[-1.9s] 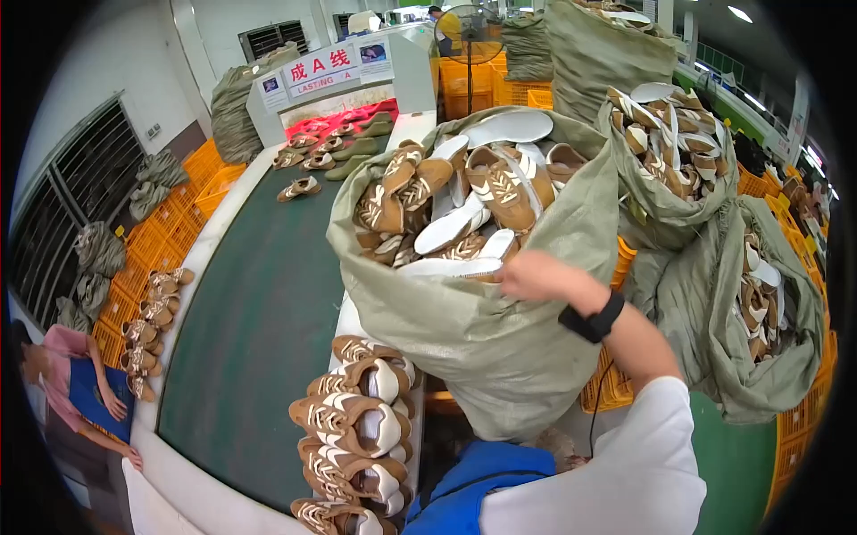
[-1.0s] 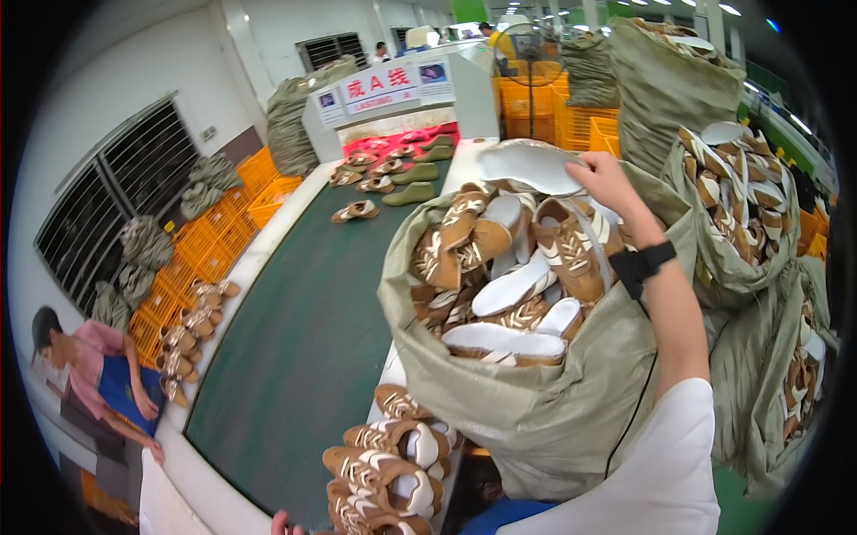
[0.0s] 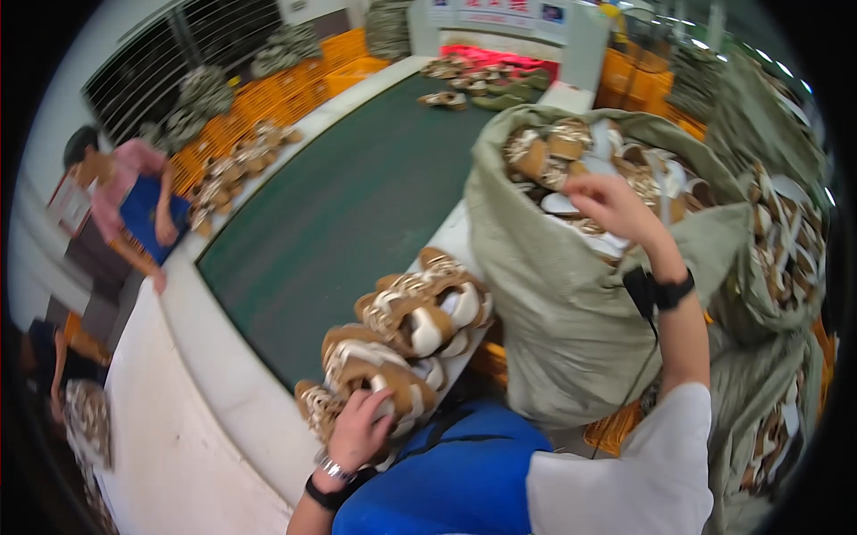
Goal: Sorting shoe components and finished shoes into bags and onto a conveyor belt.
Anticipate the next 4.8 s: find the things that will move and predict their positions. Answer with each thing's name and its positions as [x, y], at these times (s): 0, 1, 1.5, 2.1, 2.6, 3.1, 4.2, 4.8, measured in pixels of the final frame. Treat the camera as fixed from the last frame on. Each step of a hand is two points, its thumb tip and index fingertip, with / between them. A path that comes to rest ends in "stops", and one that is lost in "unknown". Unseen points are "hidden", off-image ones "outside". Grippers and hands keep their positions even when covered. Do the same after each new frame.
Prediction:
brown sneaker upper with white stripes: [375, 370] [368, 392] stops
brown sneaker upper with white stripes: hidden hidden hidden hidden outside outside [241, 471] [186, 386]
left hand: [393, 421]/[390, 393] [365, 455]/[337, 440] [318, 515]/[275, 498] outside outside/[277, 511] [259, 529]/[253, 495] [335, 483]/[316, 469] [230, 405]/[211, 392]
right hand: [578, 202]/[570, 190] [522, 116]/[510, 121] unknown

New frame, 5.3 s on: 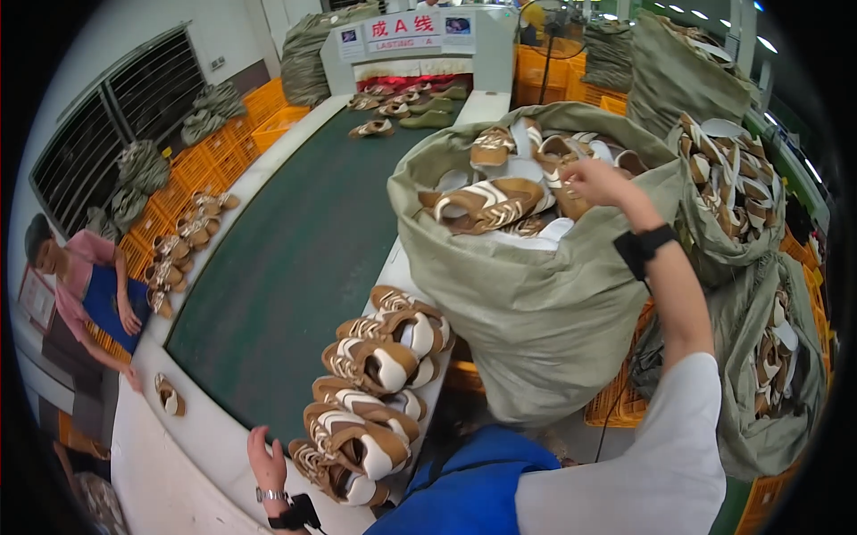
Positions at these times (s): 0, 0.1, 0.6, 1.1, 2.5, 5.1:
brown sneaker upper with white stripes: [485, 203] [485, 203] [491, 199] [415, 165] [298, 497] [277, 450]
left hand: [275, 444]/[265, 430] [279, 447]/[268, 431] [283, 483]/[269, 471] [284, 487]/[269, 473] [343, 515]/[324, 510] [293, 525]/[249, 499]
right hand: [570, 184]/[566, 178] [548, 192]/[545, 184] [476, 206]/[471, 199] [460, 180]/[457, 173] [536, 275]/[526, 270] [385, 343]/[375, 349]

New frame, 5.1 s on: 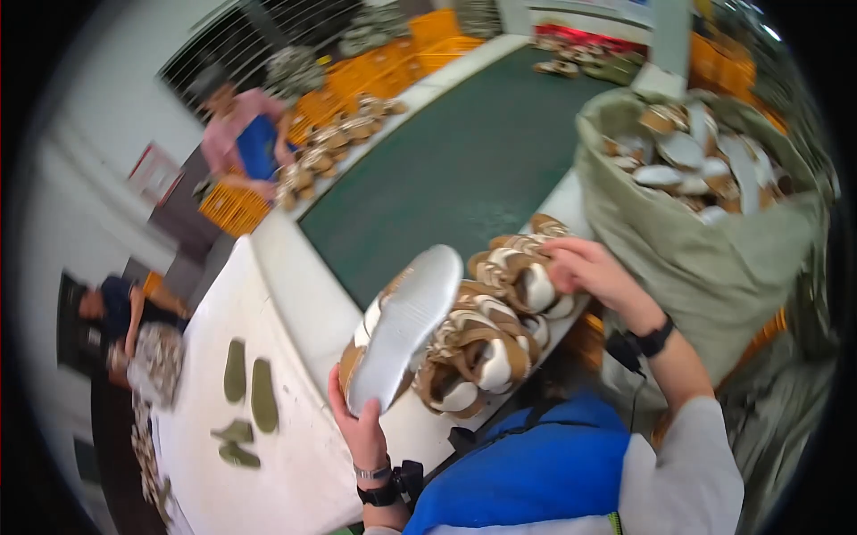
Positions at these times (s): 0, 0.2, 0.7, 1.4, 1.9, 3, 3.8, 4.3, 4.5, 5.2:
brown sneaker upper with white stripes: [399, 328] [323, 369] [397, 382] [387, 391] stops
brown sneaker upper with white stripes: hidden hidden hidden [744, 185] [418, 313] [291, 255] stops
green plastic shoe last: [264, 395] [264, 395] [264, 395] [264, 395] [264, 395] [264, 395] [322, 358] [353, 312] [386, 284] [305, 261]
left hand: [382, 405]/[346, 367] [347, 409]/[306, 393] [437, 438]/[425, 413] [397, 391]/[391, 374] [448, 371]/[430, 338] [318, 365]/[310, 363] [327, 392]/[301, 369] [380, 316]/[381, 305] [410, 304]/[415, 296] [285, 268]/[286, 258]
right hand: [553, 251]/[539, 256] [624, 235]/[613, 235] [740, 159]/[735, 155] [752, 193]/[763, 198] [467, 385]/[452, 362] [472, 370]/[463, 356] [452, 396]/[443, 384] [475, 400]/[469, 387] [478, 394]/[472, 382] [487, 380]/[480, 367]

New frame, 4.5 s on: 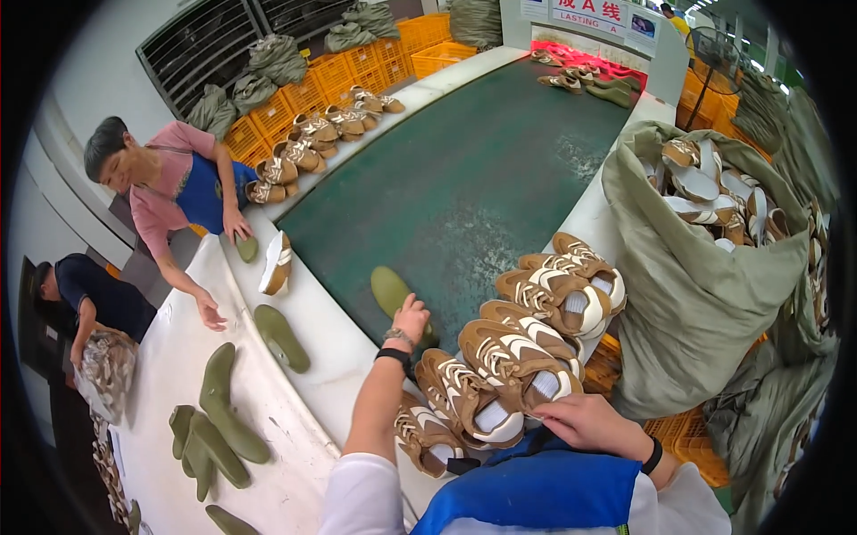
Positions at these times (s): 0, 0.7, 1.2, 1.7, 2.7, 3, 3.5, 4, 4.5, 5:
green plastic shoe last: [399, 301] [301, 270] [252, 321] stops
green plastic shoe last: [281, 337] [281, 337] [317, 344] [387, 312] [413, 304] stops
brown sneaker upper with white stripes: hidden hidden hidden hidden [781, 226] [774, 228] [693, 213] [536, 353] [517, 350] [532, 344]
left hand: [420, 324]/[426, 314] [276, 277]/[279, 265] [329, 354]/[298, 338] [402, 318]/[381, 305] [402, 403]/[389, 377] [450, 390]/[439, 361] [606, 341]/[588, 302] [504, 373]/[526, 328] [487, 343]/[490, 315] [441, 358]/[452, 322]
right hand: [547, 425]/[539, 413] [557, 410]/[547, 398] [549, 405]/[540, 394] [548, 411]/[538, 400] [772, 238]/[773, 234] [766, 236]/[767, 228] [701, 237]/[703, 223] [593, 339]/[585, 324] [551, 332]/[540, 289] [536, 355]/[519, 313]

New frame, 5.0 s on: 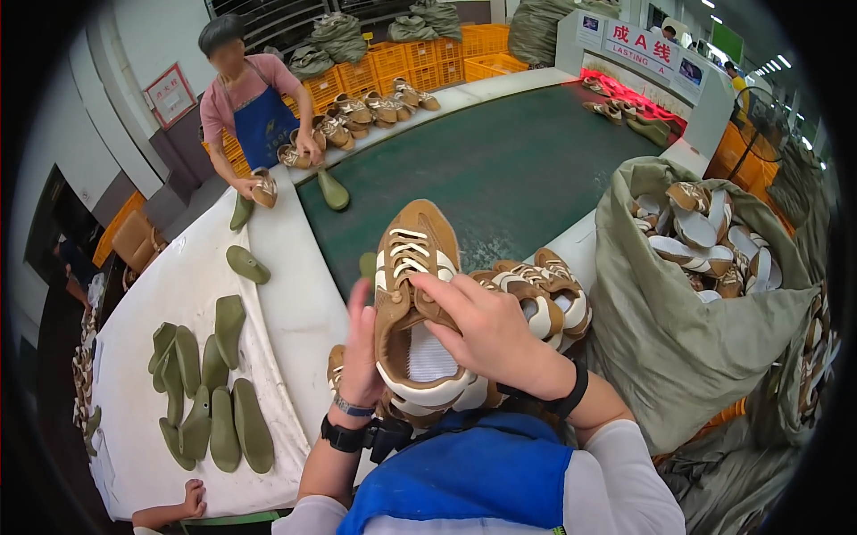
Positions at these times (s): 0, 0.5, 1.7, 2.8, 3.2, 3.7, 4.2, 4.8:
brown sneaker upper with white stripes: [418, 305] [413, 300] [428, 246] [331, 248] [354, 238] stops
left hand: [358, 306]/[386, 286] [383, 329]/[362, 294] [446, 372]/[459, 353] [355, 284]/[339, 271] [313, 306]/[311, 291] [367, 352]/[366, 321] [444, 379]/[436, 347] [447, 408]/[443, 372]
right hand: [438, 327]/[419, 278] [438, 330]/[421, 296] [454, 272]/[462, 263] [586, 328]/[585, 321] [715, 276]/[717, 265] [734, 279]/[733, 270] [752, 295]/[768, 295] [761, 286]/[767, 282]

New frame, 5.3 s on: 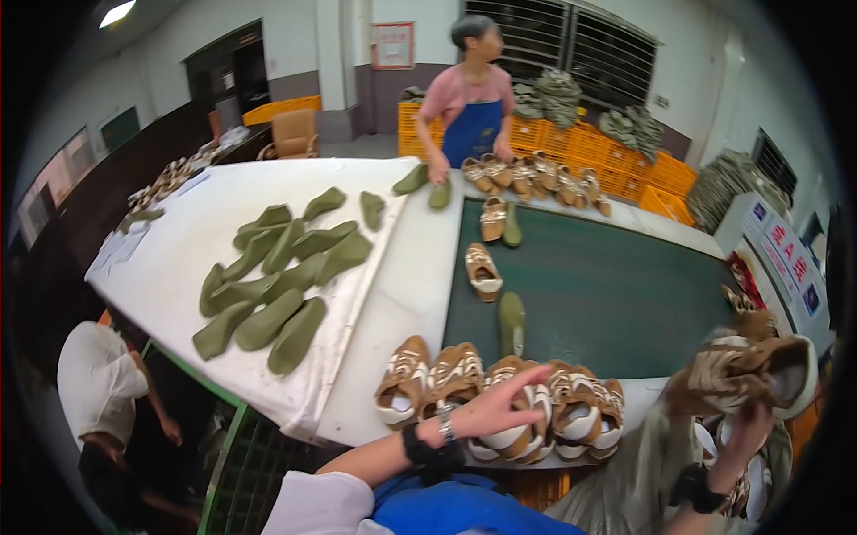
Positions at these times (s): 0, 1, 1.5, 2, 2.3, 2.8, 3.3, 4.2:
brown sneaker upper with white stripes: [743, 374] [436, 351] [457, 338] [463, 393] [477, 371] [420, 355] [432, 356] [432, 356]
brown sneaker upper with white stripes: [743, 334] [580, 365] [524, 320] [511, 310] [538, 300] [598, 341] [542, 340] [457, 369]
left hand: [535, 412]/[548, 368] [416, 359]/[424, 333] [438, 357]/[433, 317] [453, 344]/[462, 341] [457, 350]/[460, 332] [399, 347]/[402, 335] [457, 384]/[460, 339] [422, 305]/[428, 296]
right hand: [741, 409]/[752, 393] [605, 354]/[583, 338] [486, 364]/[552, 322] [510, 356]/[528, 308] [542, 347]/[574, 304] [591, 367]/[626, 338] [547, 368]/[557, 335] [490, 392]/[492, 359]

